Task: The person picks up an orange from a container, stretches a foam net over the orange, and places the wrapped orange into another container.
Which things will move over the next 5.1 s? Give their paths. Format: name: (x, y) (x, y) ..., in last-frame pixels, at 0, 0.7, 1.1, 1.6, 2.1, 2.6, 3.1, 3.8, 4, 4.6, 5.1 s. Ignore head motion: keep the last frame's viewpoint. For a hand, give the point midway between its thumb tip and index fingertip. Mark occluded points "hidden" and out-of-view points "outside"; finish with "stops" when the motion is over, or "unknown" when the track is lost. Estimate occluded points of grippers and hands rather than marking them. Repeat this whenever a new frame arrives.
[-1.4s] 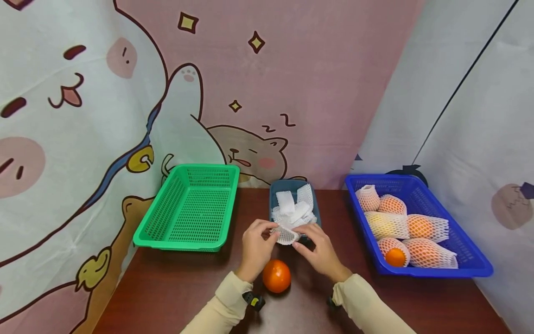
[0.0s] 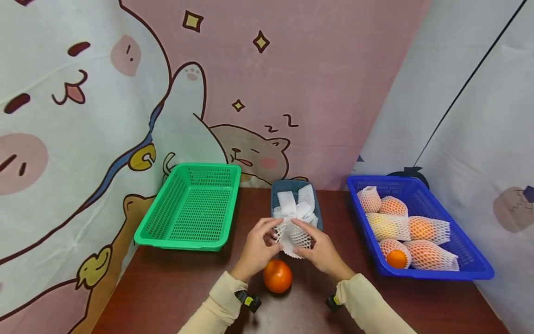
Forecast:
orange: (278, 276) (278, 276) (278, 276) (279, 275) (280, 281) (278, 269) (289, 253) (285, 247) (283, 246) (280, 245) (277, 242)
white foam net sleeve: (291, 237) (295, 236) (301, 234) (301, 234) (301, 236) (301, 236) (303, 237) (299, 231) (298, 234) (291, 235) (283, 232)
left hand: (289, 233) (291, 236) (282, 250) (281, 264) (288, 277) (284, 265) (293, 249) (289, 243) (287, 243) (289, 244) (284, 239)
right hand: (298, 236) (302, 233) (304, 232) (306, 233) (305, 235) (304, 236) (299, 237) (295, 240) (297, 238) (300, 242) (294, 248)

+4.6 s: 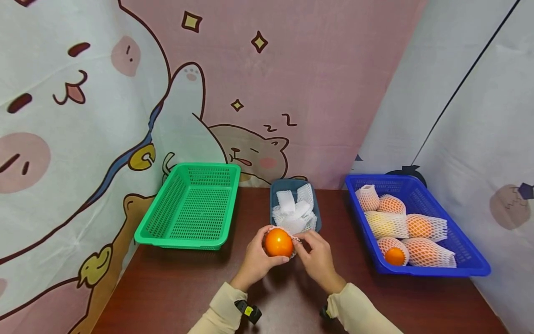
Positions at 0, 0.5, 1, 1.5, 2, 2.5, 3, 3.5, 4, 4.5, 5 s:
white foam net sleeve: (290, 233) (282, 231) stops
left hand: (288, 242) (283, 238) stops

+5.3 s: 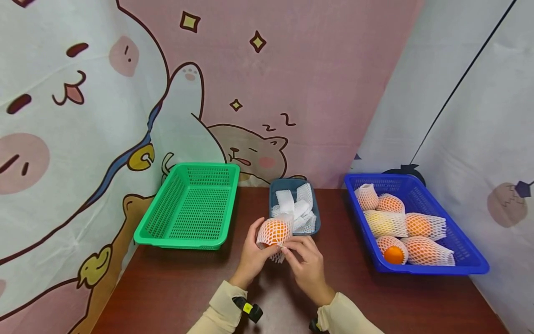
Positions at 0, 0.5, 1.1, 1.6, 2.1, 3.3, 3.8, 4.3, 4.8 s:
orange: (275, 235) (276, 235) (275, 235) (274, 235) (274, 235) (284, 241) (283, 244) (282, 244) (289, 241)
white foam net sleeve: (275, 232) (276, 233) (275, 232) (275, 232) (275, 234) (284, 239) (283, 243) (282, 244) (288, 241)
left hand: (278, 232) (277, 232) (280, 233) (280, 232) (278, 234) (281, 236) (280, 241) (281, 242) (264, 235)
right hand: (289, 248) (296, 240) (293, 241) (290, 245) (309, 232) (304, 235) (296, 240) (294, 242) (300, 239)

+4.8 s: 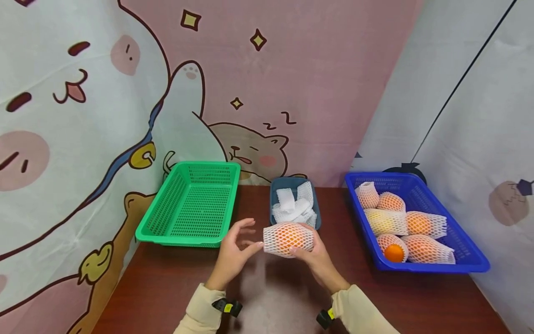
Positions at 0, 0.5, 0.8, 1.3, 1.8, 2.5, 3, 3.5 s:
orange: (290, 239) (291, 242) (293, 241) (338, 218) (401, 189) (423, 199) (421, 200) hidden
white foam net sleeve: (288, 239) (288, 242) (291, 241) (337, 218) (400, 189) (423, 199) (422, 199) hidden
left hand: (265, 233) (230, 236) stops
right hand: (300, 237) (300, 240) (304, 239) (351, 217) (415, 188) (439, 197) (439, 199) unknown

